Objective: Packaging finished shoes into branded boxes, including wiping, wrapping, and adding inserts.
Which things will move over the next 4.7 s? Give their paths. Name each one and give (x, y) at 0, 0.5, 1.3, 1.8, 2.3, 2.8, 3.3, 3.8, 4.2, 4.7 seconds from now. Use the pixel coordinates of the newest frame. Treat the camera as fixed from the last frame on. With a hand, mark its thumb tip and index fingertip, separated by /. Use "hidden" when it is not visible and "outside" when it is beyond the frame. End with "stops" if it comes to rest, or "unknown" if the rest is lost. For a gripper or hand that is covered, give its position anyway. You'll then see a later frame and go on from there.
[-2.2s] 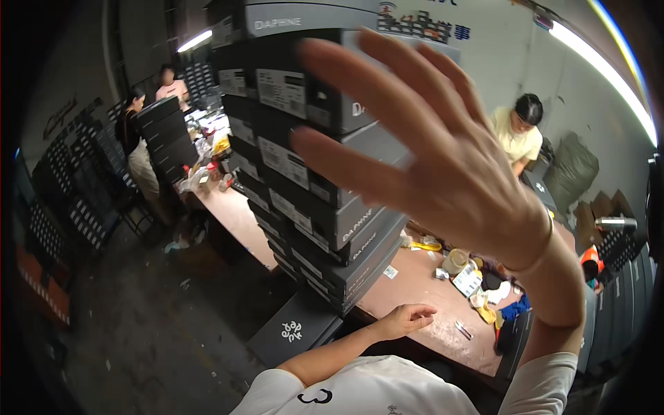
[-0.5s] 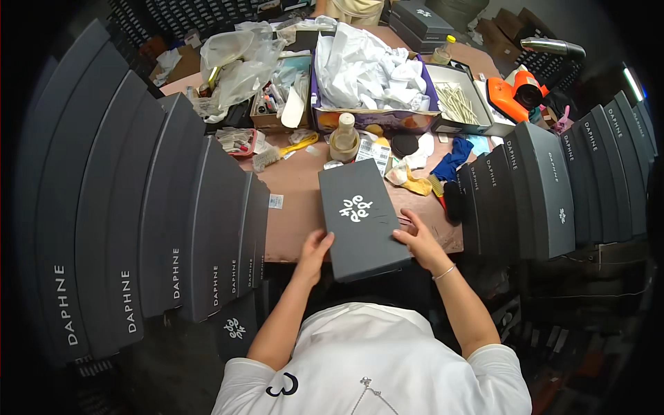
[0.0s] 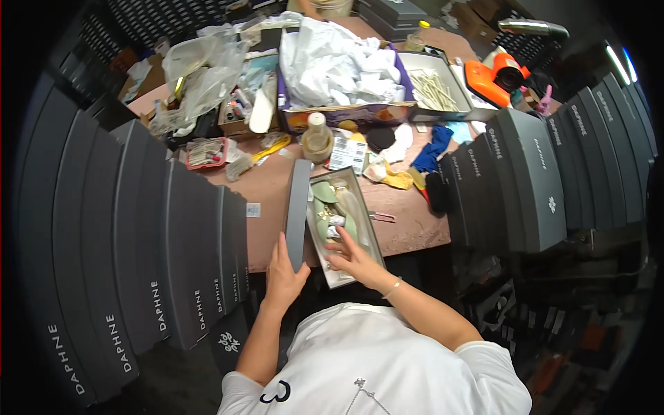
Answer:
dark grey shoebox lid with white logo: (298, 214) (307, 224) (315, 238) (314, 243) (316, 229) stops
yellow and grey wiping cloth: (353, 136) (353, 136) (353, 136) (345, 131) (383, 152) (348, 220) (349, 249) (320, 124) (321, 122) (368, 123)
clear plastic bottle with white cap: (316, 134) (316, 134) (316, 134) (316, 134) (316, 134) (316, 134) (316, 134) (315, 139) (316, 138) (337, 132)
left hand: (305, 265)/(282, 232) (303, 248)/(282, 233) (309, 261)/(292, 253) (311, 266)/(292, 259) (341, 186)/(327, 160) (340, 222)/(335, 212) (323, 228)/(318, 217) (330, 251)/(325, 239) (329, 251)/(324, 238) (324, 252)/(320, 238)
right hand: (330, 258)/(338, 227) (324, 254)/(336, 224) (351, 249)/(347, 239) (351, 133)/(353, 131) (395, 133)/(386, 135) (350, 233)/(347, 218) (343, 219)/(330, 214) (328, 135)/(314, 114) (325, 135)/(318, 111) (361, 127)/(371, 112)

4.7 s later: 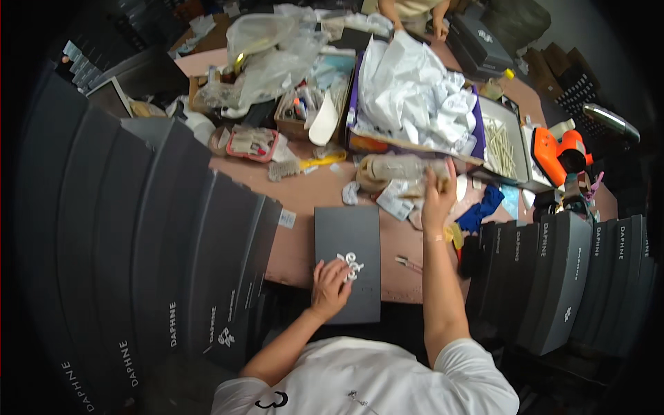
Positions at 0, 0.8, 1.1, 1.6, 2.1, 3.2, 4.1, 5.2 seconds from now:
yellow and grey wiping cloth: (439, 175) (371, 286) (367, 300) (364, 269) (373, 294) (361, 262) (368, 272) (371, 296)
clear plastic bottle with white cap: (402, 168) (381, 167) stops
left hand: (349, 283)/(350, 269) (335, 301)/(323, 281) (336, 302)/(324, 282) (344, 301)/(335, 272) (354, 317)/(366, 296) (349, 290)/(359, 269) (357, 302)/(370, 280) (360, 324)/(374, 304)
right hand: (428, 174)/(443, 161) (376, 299)/(367, 283) (371, 310)/(361, 295) (373, 285)/(363, 268) (377, 308)/(371, 289) (362, 276)/(359, 263) (372, 288)/(370, 271) (378, 310)/(374, 292)

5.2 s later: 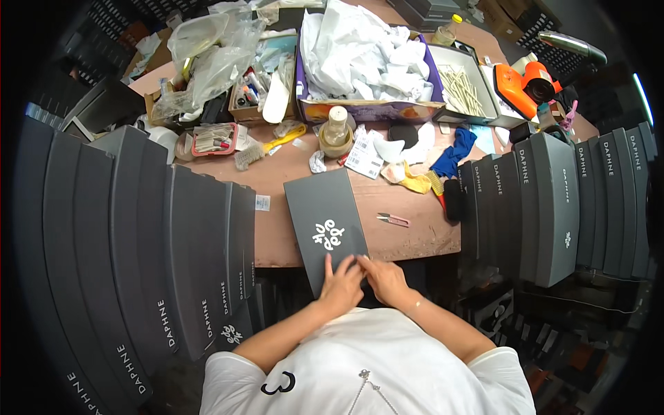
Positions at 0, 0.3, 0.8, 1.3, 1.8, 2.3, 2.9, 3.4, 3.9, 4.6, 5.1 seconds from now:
dark grey shoebox lid with white logo: (328, 232) (329, 236) (360, 230) (283, 231) (288, 225) stops
mint green heeled shoe: hidden hidden hidden (372, 211) (367, 202) (395, 209) (298, 229) (293, 230) (317, 245) (336, 237) (346, 227)
mint green heeled shoe: hidden hidden hidden (379, 276) (379, 276) (379, 276) (366, 232) (376, 235) (423, 211) stops
yellow and grey wiping cloth: (362, 260) (307, 160) (281, 140) stops
translucent white toe insert: (389, 148) (389, 148) (389, 148) (389, 148) (389, 148) (389, 148) (389, 148) (389, 148) (389, 148) (389, 142) (352, 231)
left hand: (356, 291)/(366, 267) (303, 221)/(284, 196) (337, 254)/(331, 241) (272, 248)/(252, 226) (341, 231)/(338, 217) (386, 210)/(405, 185) (298, 229)/(297, 223) (289, 229)/(298, 228) (316, 237)/(325, 234) (310, 229)/(339, 226) (331, 220)/(349, 217)
right hand: (371, 273)/(361, 255) (311, 173)/(304, 157) (383, 245)/(390, 230) (336, 272)/(343, 238) (375, 225)/(379, 202) (409, 207)/(409, 198) (360, 271)/(370, 263) (387, 270)/(393, 266) (391, 228)/(397, 213) (397, 147)/(390, 129) (365, 231)/(352, 221)

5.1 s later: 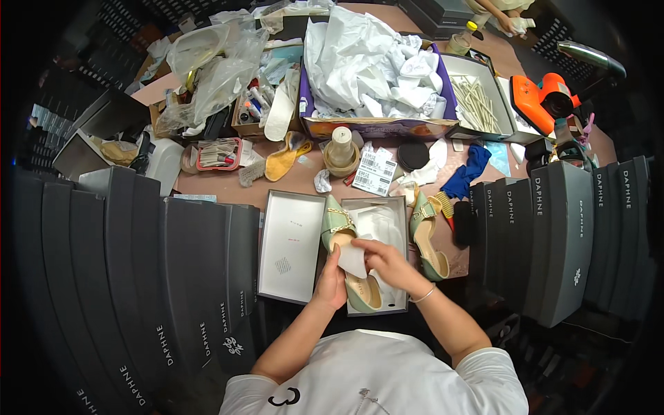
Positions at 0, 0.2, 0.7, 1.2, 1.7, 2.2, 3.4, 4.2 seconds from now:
mint green heeled shoe: (347, 256) (349, 266) (358, 285) (352, 287) (329, 272) (337, 283) (309, 258) (315, 256)
translucent white toe insert: (353, 259) (345, 253) (337, 253) (331, 253) (325, 252) hidden hidden hidden
crumpled white paper wad: hidden hidden hidden hidden (366, 244) (344, 269) hidden hidden
crumpled white paper wad: (390, 269) (390, 269) (390, 269) (390, 269) hidden hidden (375, 258) (385, 164)
left hand: (333, 245)/(352, 241) (342, 254)/(350, 247) (350, 271)/(348, 256) (335, 271)/(349, 266) (310, 258)/(338, 261) (321, 262)/(346, 268) (301, 249)/(304, 247) (308, 250)/(316, 251)
right hand: (367, 259)/(354, 247) (369, 258)/(361, 242) (354, 256)/(345, 225) (339, 258)/(336, 227) (361, 257)/(363, 242) (349, 276)/(350, 255) (376, 274)/(375, 268) (423, 237)/(430, 214)

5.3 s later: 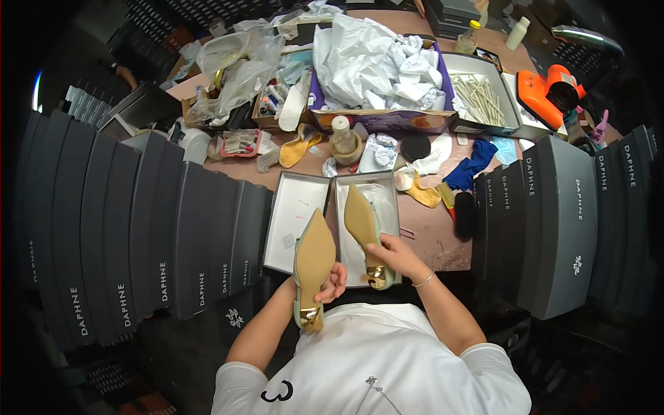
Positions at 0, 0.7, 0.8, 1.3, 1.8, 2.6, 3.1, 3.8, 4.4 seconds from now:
mint green heeled shoe: (313, 269) (332, 274) (329, 271) (327, 274) (324, 271) (317, 277) (313, 276) (312, 274) (334, 286)
mint green heeled shoe: (366, 234) (349, 224) stops
clear plastic bottle with white cap: (343, 138) (343, 138) (343, 138) (343, 138) (343, 138) (339, 141) (377, 134) (342, 143) (342, 143)
pinkish white and yellow wiping cloth: (414, 187) (414, 187) (407, 182) (353, 240) (365, 139) (339, 130) (422, 132) (333, 240) (345, 248)
left hand: (326, 263)/(344, 281) (338, 246)/(348, 236) (333, 242)/(345, 233) (324, 240)/(345, 229) (317, 240)/(335, 233) (310, 247)/(326, 237) (303, 247)/(323, 231) (294, 236)/(318, 226) (320, 248)/(337, 230)
right hand: (367, 251)/(364, 242) (411, 181)/(414, 166) (413, 183)/(415, 171) (351, 256)/(346, 237) (374, 152)/(359, 128) (351, 141)/(332, 116) (410, 130)/(418, 117) (342, 241)/(325, 221) (342, 264)/(335, 254)

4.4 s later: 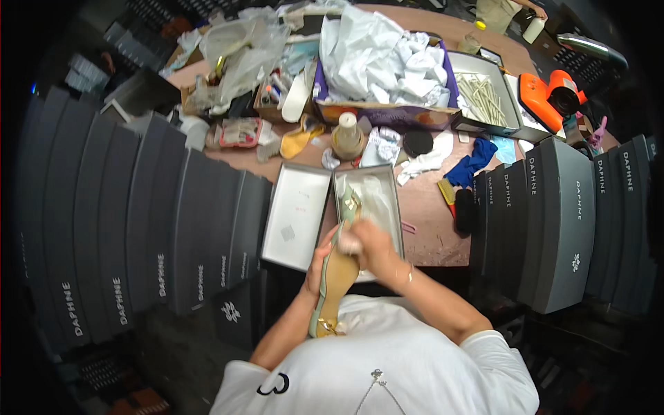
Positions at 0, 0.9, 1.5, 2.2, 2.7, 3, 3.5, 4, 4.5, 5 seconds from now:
mint green heeled shoe: (336, 278) (327, 277) (319, 284) (310, 278) (314, 280) (312, 285) (310, 273) (280, 201) stops
mint green heeled shoe: (354, 210) (354, 210) (354, 210) (354, 210) (354, 210) (354, 210) (354, 210) (349, 228) (321, 269) (333, 289)
pinkish white and yellow wiping cloth: (350, 240) (344, 257) (328, 254) (323, 258) (315, 276) (309, 252) (346, 238) (400, 275) (353, 254) (339, 234)
left hand: (324, 239)/(340, 221) (314, 241)/(336, 223) (302, 250)/(323, 230) (295, 238)/(321, 227) (298, 241)/(326, 232) (293, 242)/(322, 233) (297, 233)/(323, 227) (290, 204)/(300, 193) (304, 224)/(333, 220) (310, 242)/(341, 245)
right hand: (345, 256)/(340, 246) (348, 261)/(339, 252) (335, 270)/(328, 262) (328, 272)/(325, 266) (325, 259)/(320, 252) (319, 262)/(312, 255) (352, 252)/(349, 246) (376, 260)/(377, 257) (355, 267)/(346, 257) (339, 261)/(337, 255)

